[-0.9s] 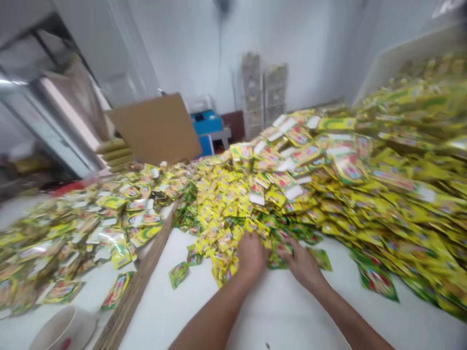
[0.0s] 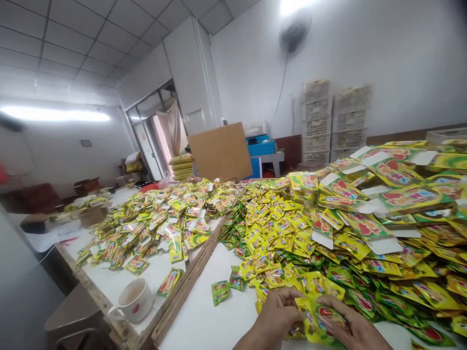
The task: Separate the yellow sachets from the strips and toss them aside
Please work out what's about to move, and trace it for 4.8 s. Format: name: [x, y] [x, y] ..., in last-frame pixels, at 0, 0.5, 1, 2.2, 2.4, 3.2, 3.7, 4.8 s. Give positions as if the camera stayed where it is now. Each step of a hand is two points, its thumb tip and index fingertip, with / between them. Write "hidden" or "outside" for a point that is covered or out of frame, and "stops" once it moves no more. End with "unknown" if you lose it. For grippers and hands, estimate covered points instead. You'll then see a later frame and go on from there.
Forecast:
yellow-green printed carton: hidden hidden hidden hidden hidden [282, 300] [292, 317] [292, 336]
green and yellow sachet bunch: [320, 320] [295, 316] [299, 314] [323, 301] [319, 297] [307, 324] [323, 296] [313, 304]
left hand: [310, 316]/[306, 300] [288, 303]/[288, 299] [291, 301]/[292, 309] [264, 253]/[258, 245] [288, 239]/[284, 246] [284, 287]/[288, 281] [302, 317]/[298, 296] [297, 313]/[296, 308]

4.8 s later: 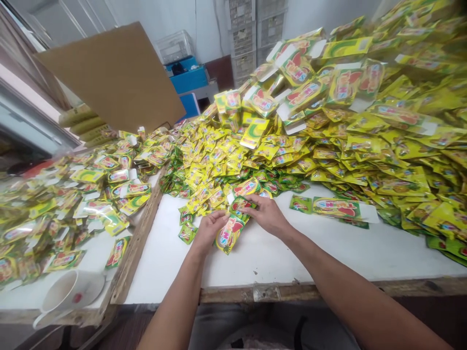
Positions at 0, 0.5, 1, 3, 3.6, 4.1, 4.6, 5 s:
yellow-green printed carton: [230, 232] [229, 235] [228, 233] [225, 233] [198, 259] [170, 266] [158, 260] [187, 236]
green and yellow sachet bunch: [242, 205] [237, 214] hidden hidden hidden hidden hidden hidden
small green sachet: [188, 232] [188, 232] [188, 232] [188, 232] [188, 232] [187, 236] [186, 239] [213, 231]
left hand: [231, 217]/[232, 214] [235, 224]/[235, 213] [231, 215]/[232, 211] [228, 231]/[225, 221] [199, 247]/[203, 230] [169, 259]/[174, 242] [154, 252]/[157, 240] [183, 228]/[187, 217]
right hand: [238, 208]/[238, 206] [237, 211]/[244, 220] [230, 215]/[234, 215] unknown

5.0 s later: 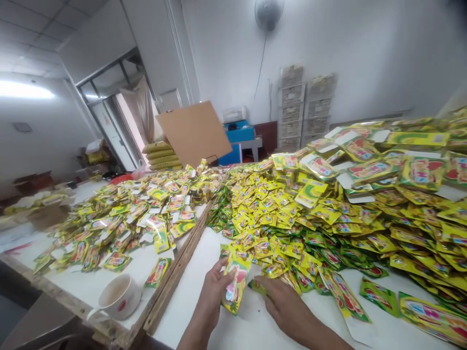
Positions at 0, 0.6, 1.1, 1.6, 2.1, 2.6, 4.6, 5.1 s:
yellow-green printed carton: [236, 280] [258, 296] [253, 296] [259, 304] [254, 304] [258, 306] [183, 208] hidden
small green sachet: [258, 286] [278, 268] [275, 266] [272, 278] [269, 279] [274, 282] hidden hidden
left hand: [238, 269]/[235, 258] [266, 284]/[259, 265] [261, 287]/[256, 269] [268, 297]/[266, 279] [260, 295]/[263, 282] [266, 299]/[264, 281] [195, 205]/[178, 195] [232, 259]/[227, 250]
right hand: [266, 294]/[252, 284] [276, 268]/[277, 265] [273, 272]/[280, 265] [271, 283]/[274, 278] [270, 289]/[274, 280] [273, 293]/[277, 283] [295, 256]/[289, 250] [295, 248]/[293, 252]

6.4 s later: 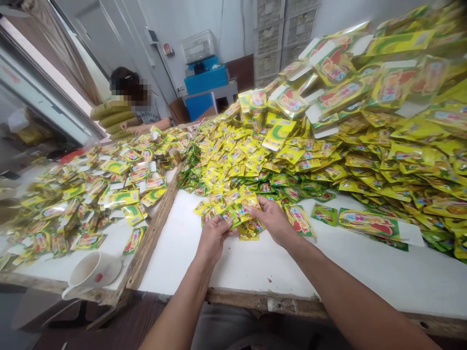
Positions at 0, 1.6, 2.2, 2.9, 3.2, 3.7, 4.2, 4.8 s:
yellow sachet bunch: [241, 210] [320, 196] [273, 196] [283, 195] [277, 208] [264, 206] [264, 205] [261, 208]
yellow-green carton with white flap: [299, 221] [272, 216] [253, 222] [254, 222] [259, 231] [253, 229] [252, 227] [250, 231]
left hand: [237, 219]/[227, 223] [277, 222]/[269, 216] [253, 214]/[252, 211] [254, 216]/[252, 215] [258, 223]/[256, 222] [255, 222]/[252, 210] [257, 221]/[254, 210] [254, 220]/[253, 214]
right hand: [243, 210]/[245, 210] [305, 186]/[333, 202] [269, 193]/[286, 200] [276, 196]/[280, 198] [272, 206]/[278, 208] [263, 202]/[275, 209] [259, 208]/[262, 205] [261, 217]/[259, 209]

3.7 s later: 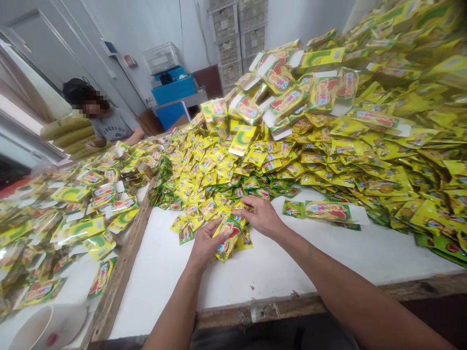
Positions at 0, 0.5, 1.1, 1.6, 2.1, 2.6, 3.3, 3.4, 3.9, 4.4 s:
left hand: [231, 231]/[228, 218] [231, 230]/[229, 217] [228, 230]/[229, 222] [233, 232]/[231, 220] [231, 231]/[231, 221] [233, 233]/[232, 222] [230, 232]/[228, 227] [229, 233]/[227, 228] [143, 193]/[129, 193] [214, 218]/[210, 229]
right hand: [235, 209]/[248, 214] [232, 216]/[235, 212] [234, 225]/[233, 216] [232, 218]/[241, 216] [233, 224]/[239, 223] [235, 224]/[236, 224] [229, 219]/[229, 212] [228, 222]/[229, 212] [238, 212]/[239, 199] [244, 212]/[242, 203]

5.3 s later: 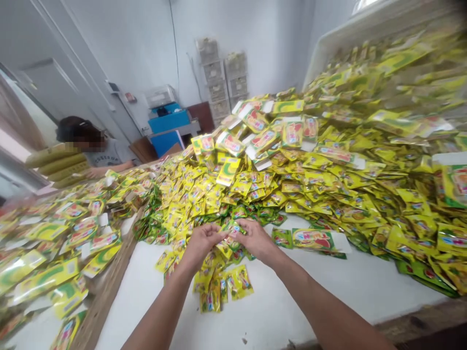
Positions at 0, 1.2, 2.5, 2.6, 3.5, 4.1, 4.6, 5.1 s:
green and yellow sachet stack: [232, 232] [239, 222] [228, 240] [228, 241] hidden hidden hidden hidden
yellow-green printed carton: [228, 171] [204, 225] [209, 267] [210, 268] [205, 266] [53, 239] hidden hidden
yellow sachet: hidden hidden [238, 218] [238, 218] [238, 218] [235, 218] [246, 223] [235, 230]
left hand: [227, 229]/[221, 234] [208, 220]/[194, 208] [202, 261]/[202, 254] [206, 262]/[204, 255] [200, 257]/[196, 249] [56, 231]/[44, 233] [229, 236]/[224, 245] unknown
right hand: [229, 233]/[227, 226] [237, 221]/[237, 214] [224, 242]/[224, 230] [224, 239]/[225, 231] unknown

